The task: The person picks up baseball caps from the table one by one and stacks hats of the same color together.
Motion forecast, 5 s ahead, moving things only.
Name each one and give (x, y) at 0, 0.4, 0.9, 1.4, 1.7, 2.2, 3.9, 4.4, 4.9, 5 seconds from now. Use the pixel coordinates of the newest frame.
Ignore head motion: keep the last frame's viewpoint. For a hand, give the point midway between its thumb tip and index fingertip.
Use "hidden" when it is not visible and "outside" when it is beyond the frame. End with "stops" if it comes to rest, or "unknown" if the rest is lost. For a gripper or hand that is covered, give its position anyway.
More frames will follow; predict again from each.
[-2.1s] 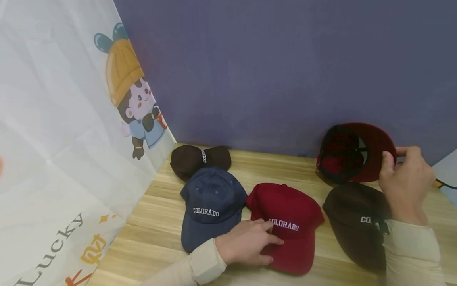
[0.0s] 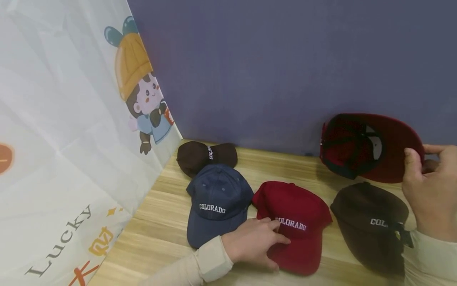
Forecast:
red baseball cap: (368, 148) (365, 148) (360, 151) (355, 152) (350, 154) (346, 155) (346, 170) (346, 175) (346, 179) (345, 180)
left hand: (288, 260) (288, 259) (289, 252) stops
right hand: (423, 145) (418, 146) (413, 149) (409, 151) (403, 151) (398, 151) (408, 158) unknown

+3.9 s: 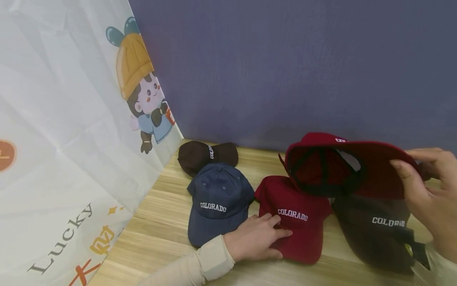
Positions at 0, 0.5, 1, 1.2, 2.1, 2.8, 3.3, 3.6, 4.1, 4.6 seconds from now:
red baseball cap: (346, 167) (346, 171) (346, 175) (346, 177) (316, 180) (304, 181) (297, 183) (294, 185) (292, 186) (291, 190)
left hand: (290, 249) (290, 248) (289, 249) (289, 249) (290, 248) (289, 248) (290, 248) (289, 248) (270, 221) (271, 199)

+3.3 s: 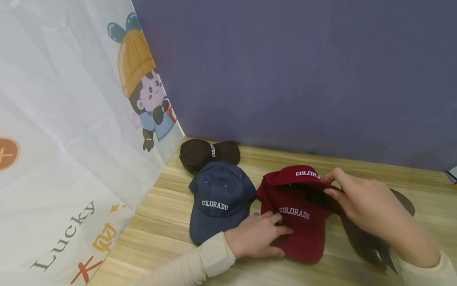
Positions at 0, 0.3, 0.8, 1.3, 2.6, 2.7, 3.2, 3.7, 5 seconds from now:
red baseball cap: (300, 182) (297, 184) (295, 185) (293, 189) (294, 206) (295, 208) (294, 209) stops
left hand: (292, 247) (291, 247) (272, 220) (274, 197) (289, 225) (288, 228) (287, 232) (285, 236) (282, 239)
right hand: (327, 188) (324, 196) (321, 204) (317, 213) (308, 219) (310, 212) (308, 200) stops

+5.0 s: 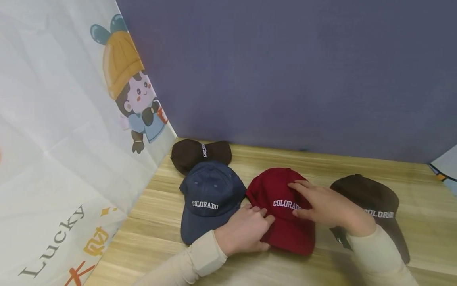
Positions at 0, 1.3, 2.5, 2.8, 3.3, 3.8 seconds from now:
left hand: (272, 236) (182, 156) (177, 161) (175, 158) (175, 154) (174, 150)
right hand: (294, 199) (379, 232) (370, 243) stops

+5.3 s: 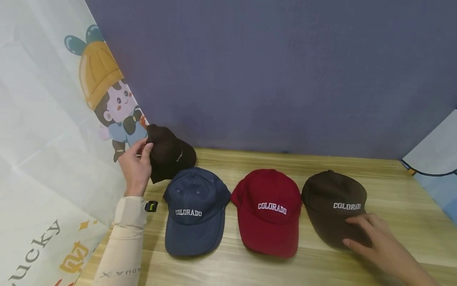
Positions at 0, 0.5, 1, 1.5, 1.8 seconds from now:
dark brown baseball cap: (169, 154) (167, 156) (167, 149) (180, 140) (188, 136)
left hand: (150, 141) (147, 139) (146, 132) (160, 123) (167, 119)

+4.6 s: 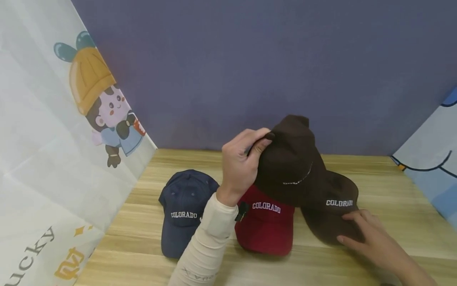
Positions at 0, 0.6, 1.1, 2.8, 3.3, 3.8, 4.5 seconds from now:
dark brown baseball cap: (290, 163) (302, 171) (310, 177) (347, 212) (343, 211) (339, 208) (340, 209)
left hand: (276, 137) (288, 144) (299, 150) (335, 177) (334, 172) (331, 164) (341, 164)

